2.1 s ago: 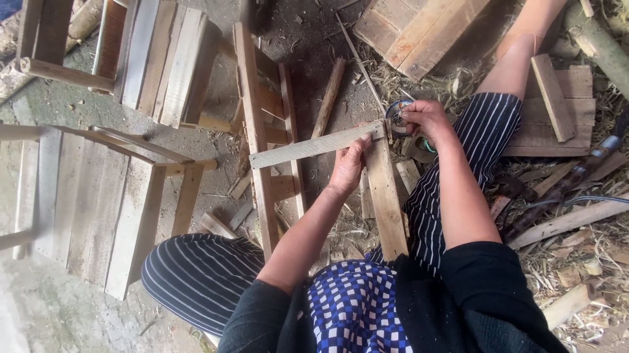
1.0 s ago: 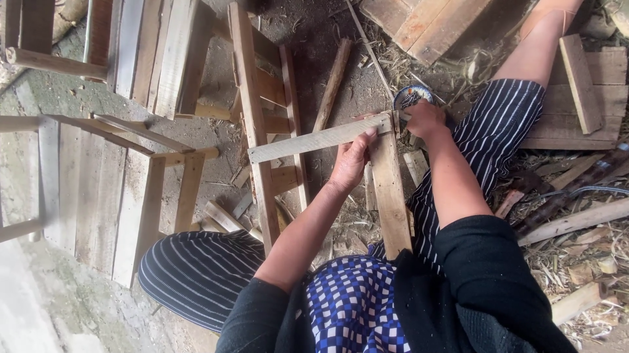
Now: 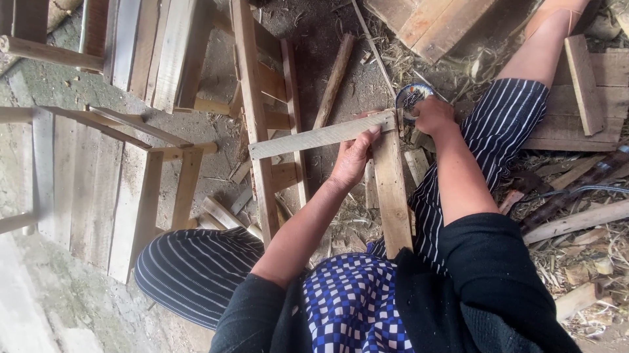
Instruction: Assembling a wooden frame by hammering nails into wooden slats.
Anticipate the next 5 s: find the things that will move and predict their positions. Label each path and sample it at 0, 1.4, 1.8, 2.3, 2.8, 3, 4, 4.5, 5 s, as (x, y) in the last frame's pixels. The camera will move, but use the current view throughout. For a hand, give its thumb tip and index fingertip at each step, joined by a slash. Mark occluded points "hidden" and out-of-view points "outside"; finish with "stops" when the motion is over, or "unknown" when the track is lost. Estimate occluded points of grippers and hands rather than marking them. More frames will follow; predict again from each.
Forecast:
wooden slat frame: (322, 136) (319, 137) (316, 138) (312, 149) (319, 137) stops
left hand: (377, 128)/(373, 114) (373, 124)/(371, 121) (368, 129)/(368, 132) (365, 133)/(371, 147) (370, 126)/(376, 131) (373, 128)/(378, 131) (383, 131)/(382, 136) stops
right hand: (423, 116)/(416, 111) (435, 96)/(437, 87) (433, 105)/(437, 94) (433, 149)/(439, 137) (435, 112)/(432, 107) (439, 99)/(430, 94) (431, 116)/(428, 107) stops

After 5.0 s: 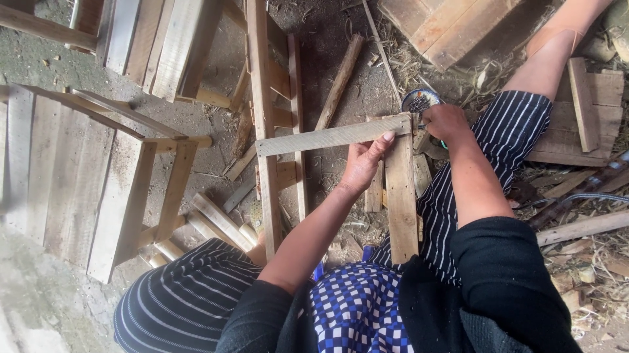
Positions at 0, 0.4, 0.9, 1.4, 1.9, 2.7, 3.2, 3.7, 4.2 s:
wooden slat frame: (333, 136) (331, 137) (324, 146) (321, 158) (315, 163) (328, 138) stops
small metal nail: hidden (425, 109) (441, 137) (418, 160) (402, 145) (383, 139) (380, 142) (391, 123) hidden
left hand: (395, 136)/(392, 140) (392, 136)/(390, 138) (383, 142)/(383, 145) (374, 147)/(371, 168) (360, 152)/(366, 172) (374, 137)/(382, 147) (374, 138)/(385, 144) (370, 141)/(380, 148) (373, 136)/(384, 143)
right hand: (428, 124)/(426, 118) (437, 109)/(435, 102) (454, 142)/(454, 129) (435, 157)/(427, 145) (407, 139)/(405, 132) (385, 137)/(381, 136) (384, 142)/(382, 137) (399, 125)/(395, 127) (391, 129)/(391, 130)

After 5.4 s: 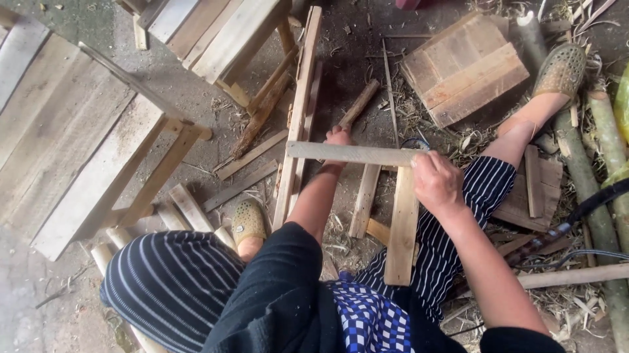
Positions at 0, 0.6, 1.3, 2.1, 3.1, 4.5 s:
wooden slat frame: (354, 154) (355, 154) (347, 142) (346, 146) (349, 142) (362, 154)
brown wooden stick: (354, 112) (360, 133) (341, 181) (351, 180) (344, 183) (320, 199)
left hand: (352, 141)/(348, 126) (351, 152)/(348, 150) (340, 198)/(333, 179) (343, 181)/(345, 174) (348, 184)/(349, 175) (233, 147)/(233, 134)
right hand: (418, 159)/(413, 161) (416, 160)/(414, 161) (411, 152)/(408, 153) (410, 148)/(408, 156) (412, 155)/(409, 156) (421, 167)/(419, 167)

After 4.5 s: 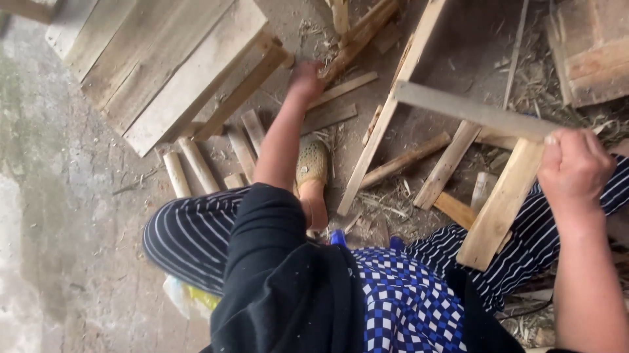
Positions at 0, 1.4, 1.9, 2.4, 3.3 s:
wooden slat frame: (477, 112) (473, 90) (470, 90) (473, 86) (468, 84)
brown wooden stick: (405, 161) (405, 161) (405, 161) (405, 161) (411, 149)
brown wooden stick: (356, 43) (322, 162) (346, 167) (396, 131) (401, 133)
left hand: (317, 85)/(319, 70) (296, 195)/(300, 176) (305, 194)/(312, 184) (359, 168)/(352, 167) (367, 157)/(360, 151)
right hand: (558, 139)/(555, 139) (566, 109)/(556, 118) (562, 106)/(552, 118) (564, 111)/(557, 117) (559, 98)/(550, 112)

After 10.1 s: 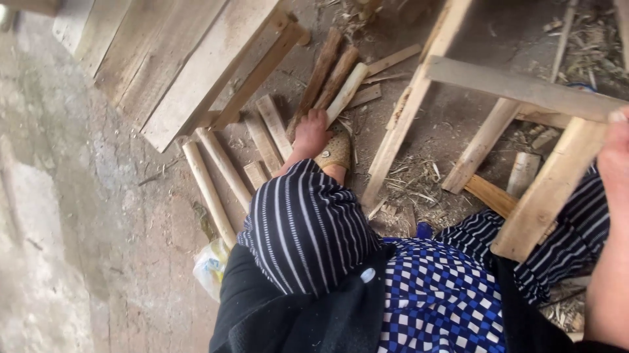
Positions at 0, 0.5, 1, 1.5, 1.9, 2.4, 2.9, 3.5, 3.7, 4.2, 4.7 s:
wooden slat frame: (521, 89) (520, 82) (517, 73) (511, 72) (494, 76) stops
pale peeled wooden stick: (343, 96) (291, 96) (442, 84) (498, 120) (514, 118) (534, 124) (525, 123) (534, 121) (533, 120) (535, 119) (543, 123)
left hand: (327, 134)/(320, 114) (299, 136)/(294, 120) (450, 133)/(471, 93) (502, 150)/(504, 128) (505, 141)/(510, 116) (538, 142)/(548, 115) (518, 136)/(535, 114) (531, 138)/(549, 113) (536, 136)/(548, 110) (550, 142)/(563, 113) (567, 149)/(574, 120)
right hand: (620, 117)/(613, 119) outside/(621, 108) outside/(617, 105) outside/(618, 106) (597, 93)/(600, 96) (596, 93)/(597, 98) (600, 96)/(602, 99) (595, 94)/(598, 98) (598, 96)/(600, 101) stops

